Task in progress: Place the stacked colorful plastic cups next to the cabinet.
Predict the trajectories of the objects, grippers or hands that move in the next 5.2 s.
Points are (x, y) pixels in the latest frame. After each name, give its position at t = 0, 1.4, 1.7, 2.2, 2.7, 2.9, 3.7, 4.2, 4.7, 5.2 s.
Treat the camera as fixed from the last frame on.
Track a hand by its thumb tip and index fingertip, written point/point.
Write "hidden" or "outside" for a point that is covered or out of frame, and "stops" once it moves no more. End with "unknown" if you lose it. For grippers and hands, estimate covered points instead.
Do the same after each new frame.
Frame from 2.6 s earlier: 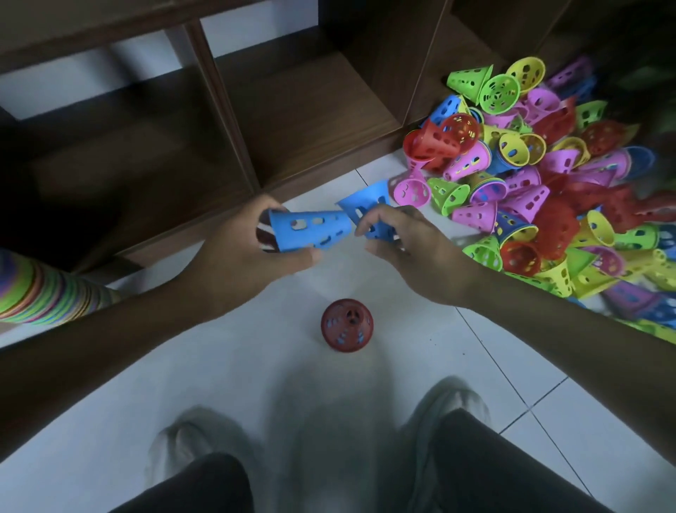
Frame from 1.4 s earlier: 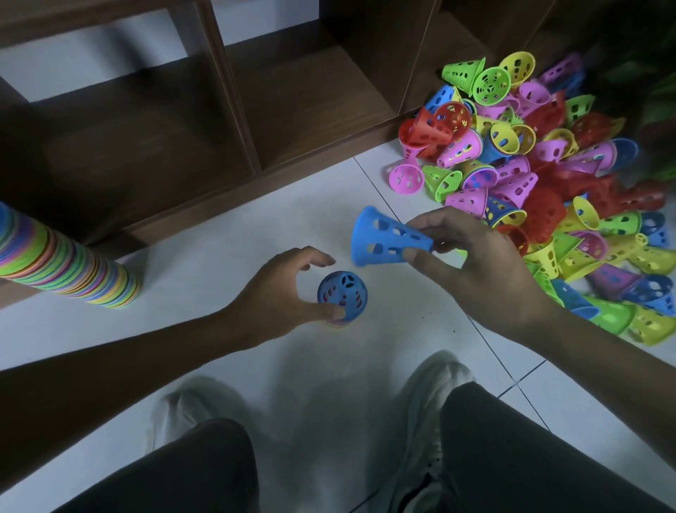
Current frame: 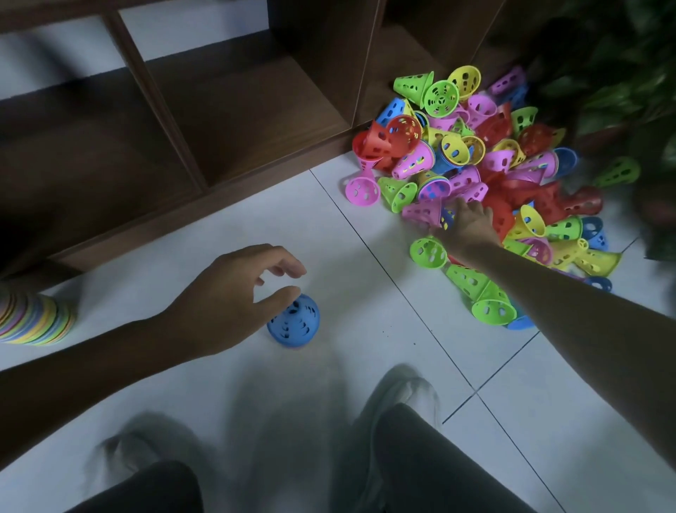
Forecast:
pink plastic cup: (424, 214) (423, 185) (358, 177) (252, 216) (262, 297) (274, 303) (287, 326) hidden hidden hidden
nested blue and yellow cups: (448, 219) (431, 224) (367, 225) (297, 284) (321, 289) (325, 305) (329, 277) (293, 319) stops
left hand: (298, 288)/(302, 274) (280, 257)/(285, 255) (288, 235)/(281, 191) (254, 232)/(245, 193) (255, 291)/(257, 279) (268, 298)/(268, 284) (259, 323)/(256, 290) (235, 322)/(236, 308) (253, 296)/(254, 285) (259, 277)/(261, 274)
right hand: (430, 225)/(450, 210) (425, 202)/(430, 211) (364, 204)/(367, 210) (299, 273)/(296, 260) (322, 286)/(324, 267) (320, 294)/(307, 296) (320, 280)/(325, 263) (269, 351)/(282, 296) (385, 223)/(399, 201) (395, 202)/(425, 162)

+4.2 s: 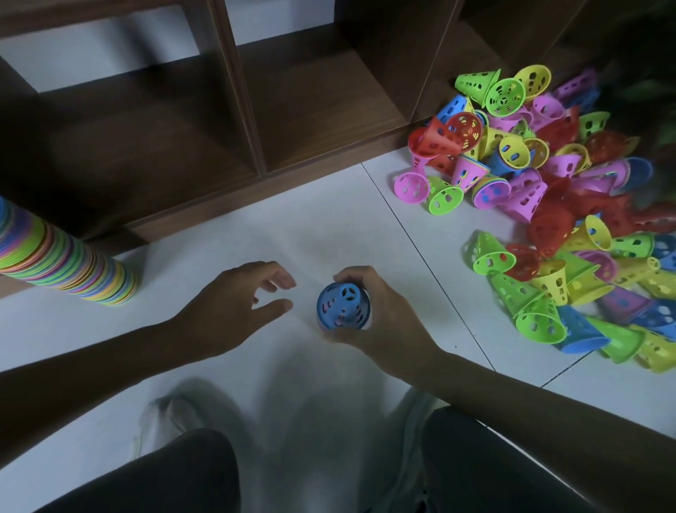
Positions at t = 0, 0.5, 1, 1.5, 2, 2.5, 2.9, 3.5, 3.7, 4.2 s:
green plastic cup: (444, 197) (444, 197) (444, 197) (441, 200) (432, 208) (432, 209) (383, 210) (348, 226) (345, 272) (346, 312)
nested cups with pink outside: (468, 172) (468, 172) (468, 172) (461, 173) (446, 181) (447, 179) (404, 164) (408, 183) (436, 188) (435, 191)
nested cups with yellow outside: (490, 193) (490, 193) hidden hidden hidden hidden hidden (408, 236) (420, 235) (407, 246)
left hand: (290, 302)/(292, 289) (308, 279)/(309, 269) (314, 261)/(316, 259) (316, 259)/(316, 257) (318, 259)/(319, 257) (328, 243)/(329, 240) (368, 211)/(361, 179) (353, 227)/(321, 207) (348, 279)/(327, 243) (362, 299)/(348, 245)
right hand: (323, 333)/(338, 281) (439, 221)/(455, 199) (448, 201)/(483, 162) (455, 190)/(471, 171) (456, 197)/(453, 194) (460, 200)/(459, 201) (409, 198)/(409, 189) (411, 214)/(413, 212) (446, 206)/(439, 217) (457, 204)/(425, 202)

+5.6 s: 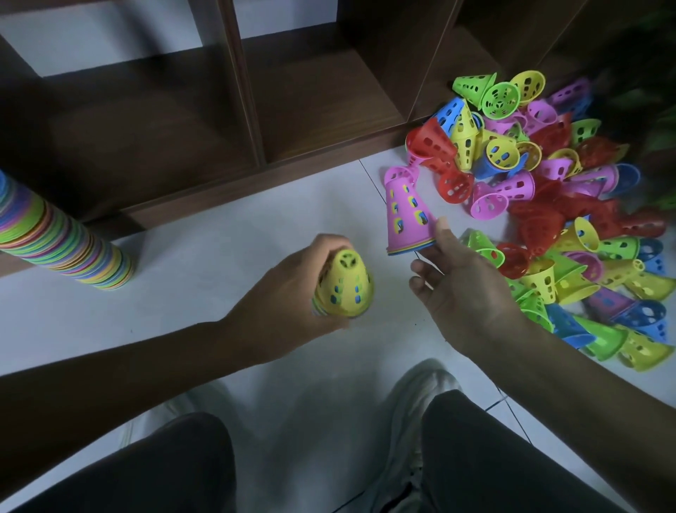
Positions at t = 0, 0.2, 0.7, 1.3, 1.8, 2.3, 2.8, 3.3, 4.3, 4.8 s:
nested cups with pink outside: (408, 215) (398, 218) (346, 242) (344, 280) (339, 291) stops
nested cups with yellow outside: (343, 283) (336, 302) (336, 302) hidden hidden hidden hidden hidden hidden hidden
nested blue, red and yellow cups: (497, 157) (497, 157) (497, 157) (497, 157) (497, 157) (497, 157) (497, 157) (492, 167) (489, 164) (478, 169)
left hand: (354, 322)/(352, 252) (347, 335)/(348, 250) (367, 295)/(351, 221) (353, 321)/(350, 236) (341, 291)/(336, 239) (320, 242)/(321, 243) (329, 224)/(334, 221) (321, 223)/(325, 222) (325, 226)/(328, 224) (329, 219)/(328, 222)
right hand: (435, 218)/(416, 228) (426, 221)/(406, 234) (384, 237)/(339, 255) (448, 240)/(429, 261) (468, 244)/(455, 262) (470, 190)/(474, 179) (513, 154)/(508, 126) (504, 157)/(507, 130) (506, 158)/(501, 149) (489, 168)/(488, 137)

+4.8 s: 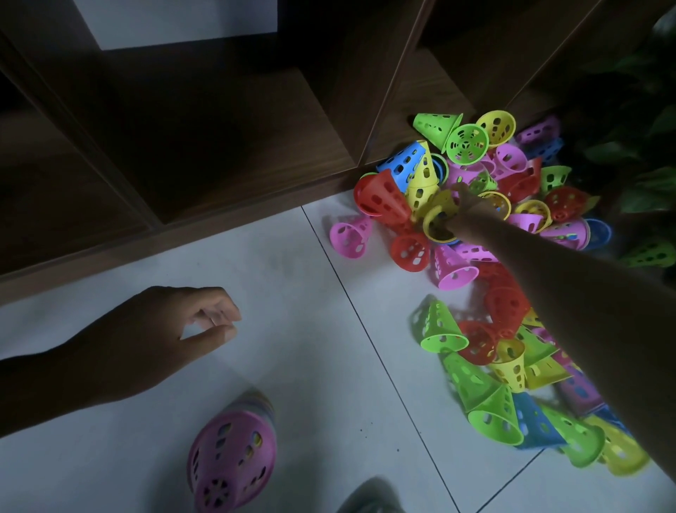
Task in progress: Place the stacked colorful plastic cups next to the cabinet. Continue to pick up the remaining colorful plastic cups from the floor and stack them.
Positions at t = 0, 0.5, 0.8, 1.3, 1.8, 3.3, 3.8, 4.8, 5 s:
yellow plastic cup: (448, 199) (451, 200) (452, 174) (238, 269) (164, 378) hidden hidden hidden hidden
nested blue, red and yellow cups: (440, 223) (451, 233) (445, 217) (268, 355) (266, 441) (220, 469) hidden hidden hidden
shorter stack of colorful cups: hidden hidden hidden hidden outside outside (157, 497) (47, 274) (66, 274)
left hand: (228, 333)/(234, 326) (242, 328)/(240, 326) (240, 335)/(244, 330) (197, 254)/(265, 268) (159, 408)/(176, 377) outside/(153, 449) outside outside outside
right hand: (452, 223)/(452, 185) (446, 224)/(459, 206) (439, 203)/(454, 198) (253, 338)/(280, 318) (280, 423)/(270, 369) outside/(221, 439) (174, 483)/(202, 392) (100, 279)/(121, 206) (117, 296)/(155, 204)

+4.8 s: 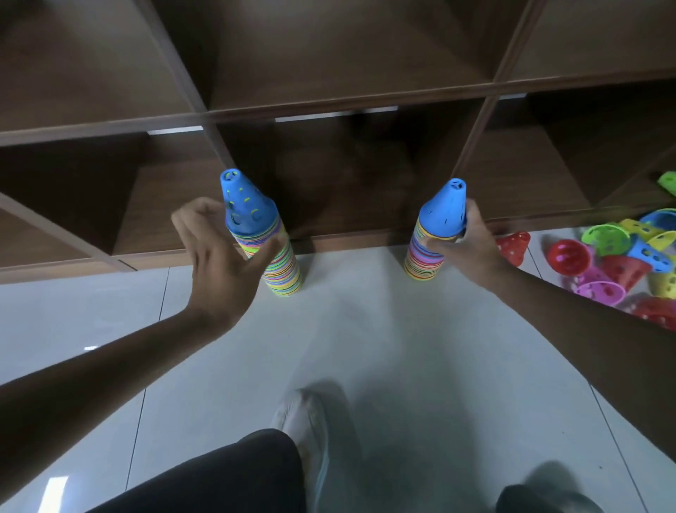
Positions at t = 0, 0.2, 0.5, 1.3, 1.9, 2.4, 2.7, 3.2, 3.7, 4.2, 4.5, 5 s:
tall stack of colorful cups: (260, 237) (261, 233) (297, 228) (372, 221) (530, 312) stops
red plastic cup: hidden hidden hidden hidden hidden hidden outside outside outside outside outside (638, 436)
left hand: (279, 239)/(230, 215) (287, 224)/(249, 209) (326, 227)/(293, 204) (409, 225)/(362, 159) outside outside outside outside outside outside outside (625, 448)/(623, 422)
right hand: (423, 246)/(443, 206) (425, 260)/(455, 209) (451, 287)/(480, 241) (546, 293)/(562, 263) outside outside outside outside outside outside outside outside

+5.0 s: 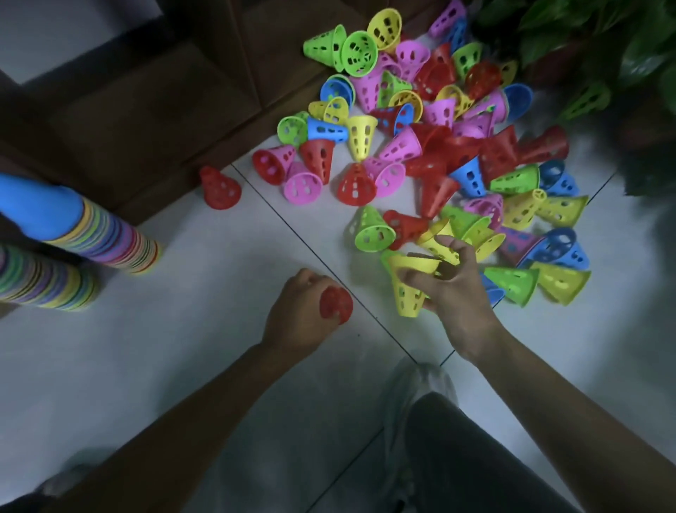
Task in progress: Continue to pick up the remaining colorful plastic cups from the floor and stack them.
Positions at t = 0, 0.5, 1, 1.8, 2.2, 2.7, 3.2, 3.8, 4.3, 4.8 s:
yellow plastic cup: (412, 282) (347, 312) (324, 315) (332, 322) (332, 322) (332, 322) (332, 322) hidden hidden hidden
green plastic cup: (406, 266) (406, 266) (406, 266) (406, 266) (410, 272) (345, 312) (313, 303) (345, 310) hidden hidden
green plastic cup: (438, 282) (438, 282) (438, 282) (445, 272) (427, 290) (381, 330) (392, 330) (403, 310) (348, 307) (342, 311)
left hand: (339, 317)/(339, 294) (303, 334)/(293, 305) (309, 342)/(303, 329) (337, 356)/(340, 343) (333, 343)/(338, 338) (353, 320)/(350, 305) (324, 311)/(320, 305) (353, 327)/(338, 300) (323, 366)/(314, 341) (321, 352)/(315, 332)
right hand: (402, 275)/(433, 241) (354, 327)/(351, 284) (325, 327)/(323, 287) (391, 291)/(432, 260) (396, 297)/(430, 267) (338, 360)/(365, 293) (403, 310)/(388, 309) (412, 292)/(405, 294) (335, 323)/(354, 285) (335, 329)/(341, 297)

